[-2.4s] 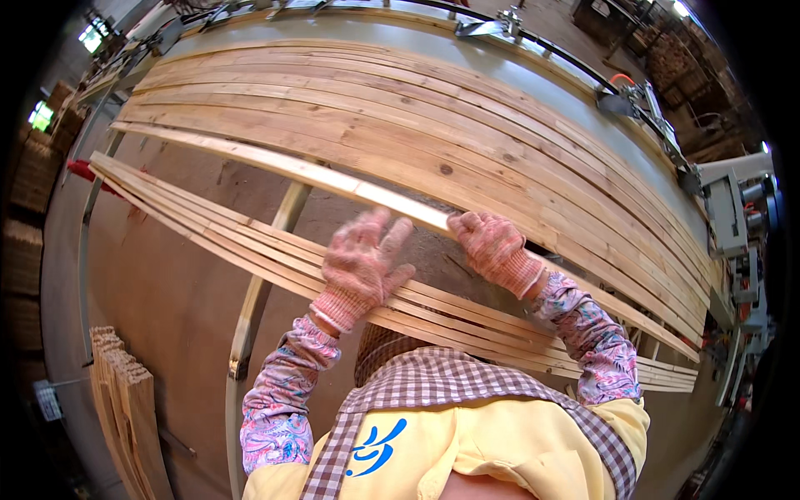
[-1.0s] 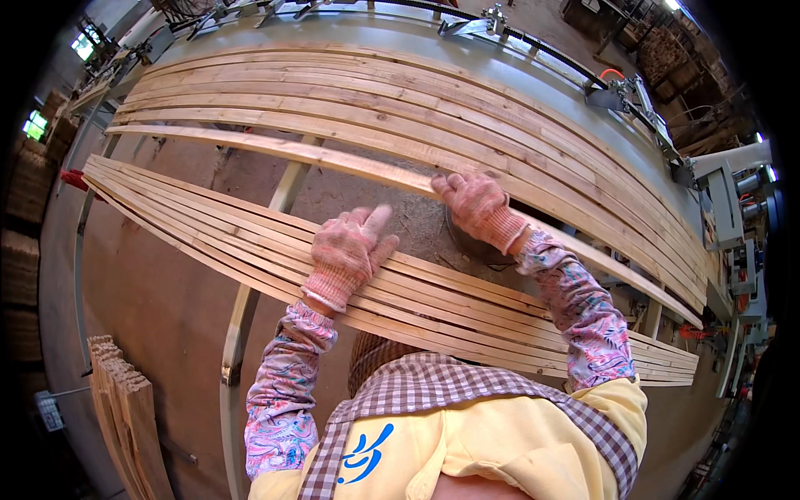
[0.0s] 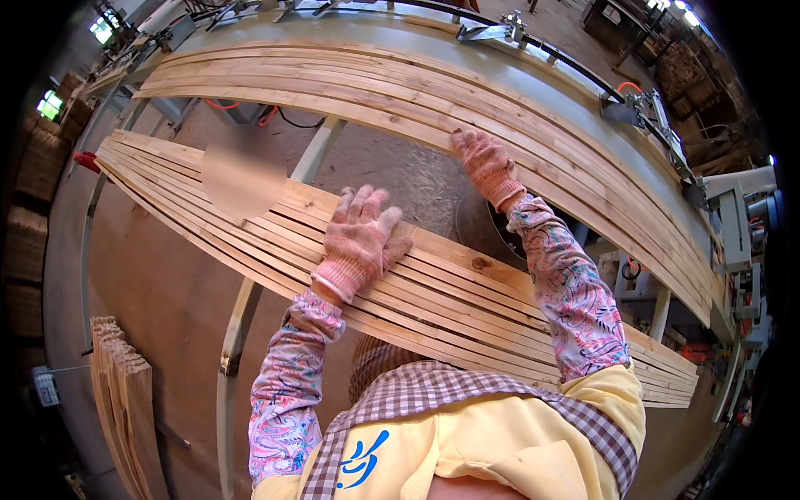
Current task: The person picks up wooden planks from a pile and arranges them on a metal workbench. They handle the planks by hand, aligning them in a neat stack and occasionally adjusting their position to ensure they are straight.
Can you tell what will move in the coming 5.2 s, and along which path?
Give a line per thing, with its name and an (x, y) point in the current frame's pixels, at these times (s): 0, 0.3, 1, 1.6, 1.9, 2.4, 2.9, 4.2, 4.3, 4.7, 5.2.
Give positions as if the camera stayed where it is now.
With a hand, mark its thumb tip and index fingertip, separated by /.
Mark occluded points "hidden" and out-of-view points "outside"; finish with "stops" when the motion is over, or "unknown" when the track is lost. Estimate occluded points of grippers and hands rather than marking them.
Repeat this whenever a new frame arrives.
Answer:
long wooden plank: (415, 131) (401, 148) hidden hidden hidden hidden hidden hidden hidden hidden hidden
long wooden plank: hidden hidden hidden (414, 100) (408, 156) hidden hidden hidden hidden hidden hidden
long wooden plank: hidden hidden hidden hidden (423, 90) (429, 85) (392, 195) hidden hidden hidden hidden
pair of long wooden planks: hidden hidden hidden hidden hidden (434, 74) (402, 129) hidden hidden hidden hidden
long wooden plank: hidden hidden hidden hidden hidden hidden (412, 79) (412, 79) (415, 84) (391, 107) (402, 181)
left hand: (408, 241)/(396, 209) (408, 247)/(388, 217) (412, 217)/(394, 205) (409, 213)/(381, 216) (412, 210)/(399, 162) (417, 203)/(401, 176) (411, 198)/(389, 193) (430, 189)/(409, 171) (425, 189)/(401, 182) (424, 177)/(406, 141) (423, 176)/(402, 171)
right hand: (471, 151)/(463, 137) (466, 178)/(453, 160) (479, 140)/(470, 125) (473, 135)/(469, 110) (472, 181)/(456, 171) (500, 116)/(495, 104) (451, 177)/(449, 139) (476, 168)/(471, 145) (481, 141)/(481, 105) (497, 164)/(487, 141) (479, 213)/(472, 204)

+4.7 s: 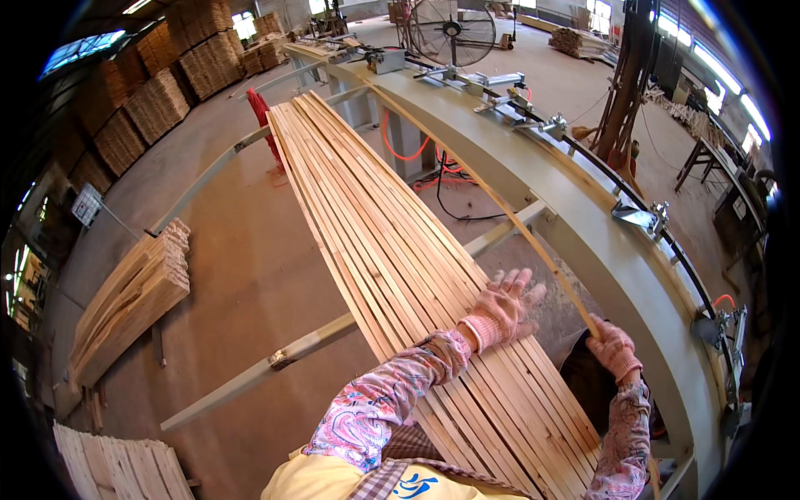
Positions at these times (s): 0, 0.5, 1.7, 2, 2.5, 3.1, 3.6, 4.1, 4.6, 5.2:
long wooden plank: (545, 256) (526, 325) hidden hidden hidden hidden hidden hidden hidden hidden
long wooden plank: hidden hidden hidden hidden (589, 259) (554, 259) (534, 320) hidden hidden hidden
left hand: (535, 325)/(538, 288) (535, 324)/(520, 309) (511, 292)/(499, 283) (513, 297)/(498, 292) (530, 313)/(532, 281) (534, 314)/(533, 275) (542, 315)/(535, 282) (533, 311)/(525, 305) (533, 315)/(526, 306) outside
right hand: (592, 341)/(595, 318) (558, 376)/(556, 366) (565, 377)/(563, 387) (565, 382)/(558, 397) (591, 324)/(614, 300) (598, 329)/(602, 318) (562, 360)/(557, 366) (562, 362)/(562, 360) (561, 359)/(561, 358) (562, 367)/(566, 360)

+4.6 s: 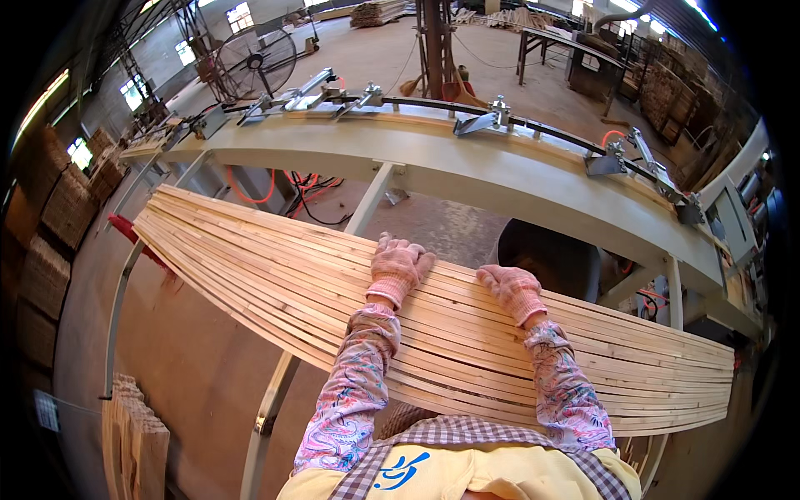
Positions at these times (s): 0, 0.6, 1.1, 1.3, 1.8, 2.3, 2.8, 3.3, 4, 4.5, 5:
long wooden plank: hidden hidden hidden hidden hidden (446, 160) (448, 186) (537, 249) (514, 276) hidden hidden
left hand: (432, 256)/(424, 254) (341, 499)/(327, 491) outside (270, 438)/(302, 357) (445, 259)/(431, 252) (442, 251)/(433, 242) (435, 252)/(425, 230) (420, 248)/(411, 223) (423, 245)/(414, 241) (419, 250)/(415, 249) (429, 253)/(419, 255)
right hand: (482, 273)/(484, 272) (490, 278)/(491, 272) (479, 276)/(483, 274) (486, 275)/(489, 270) (484, 272)/(488, 270) (486, 227)/(495, 199) (497, 215)/(496, 199) (484, 230)/(485, 235) (478, 273)/(479, 273) stops

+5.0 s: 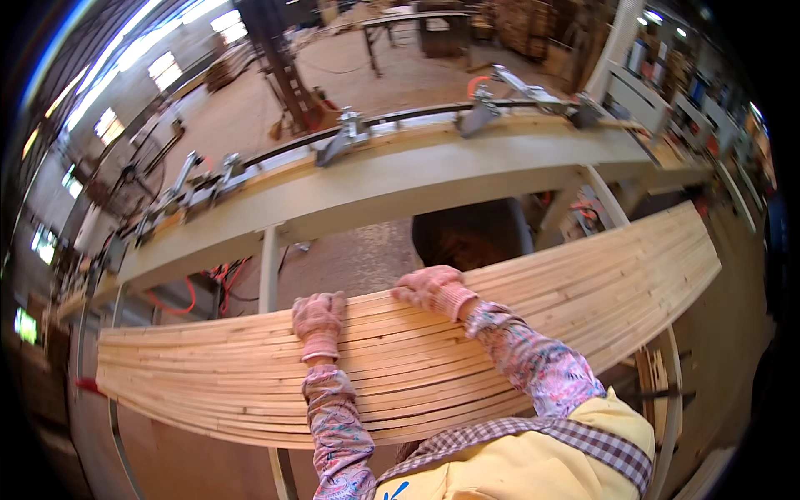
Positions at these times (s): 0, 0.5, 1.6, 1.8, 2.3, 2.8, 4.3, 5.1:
bundle of wooden planks: (394, 366) (394, 366) (394, 366) (394, 366) (394, 366) (394, 366) (389, 402) (373, 342)
long wooden plank: hidden hidden hidden (298, 195) (320, 232) (304, 290) hidden hidden
left hand: (337, 300)/(330, 306) (338, 296)/(335, 301) (337, 289)/(331, 287) (338, 288)/(332, 283) (337, 293)/(328, 282) (331, 298)/(301, 283) (339, 454)/(351, 438) (350, 428)/(366, 410)
right hand: (396, 295)/(398, 294) (396, 292)/(402, 287) (399, 278)/(396, 270) (394, 244)/(389, 215) (390, 226)/(371, 200) (380, 265)/(381, 265) (352, 299)/(333, 308) (357, 263)/(354, 261)

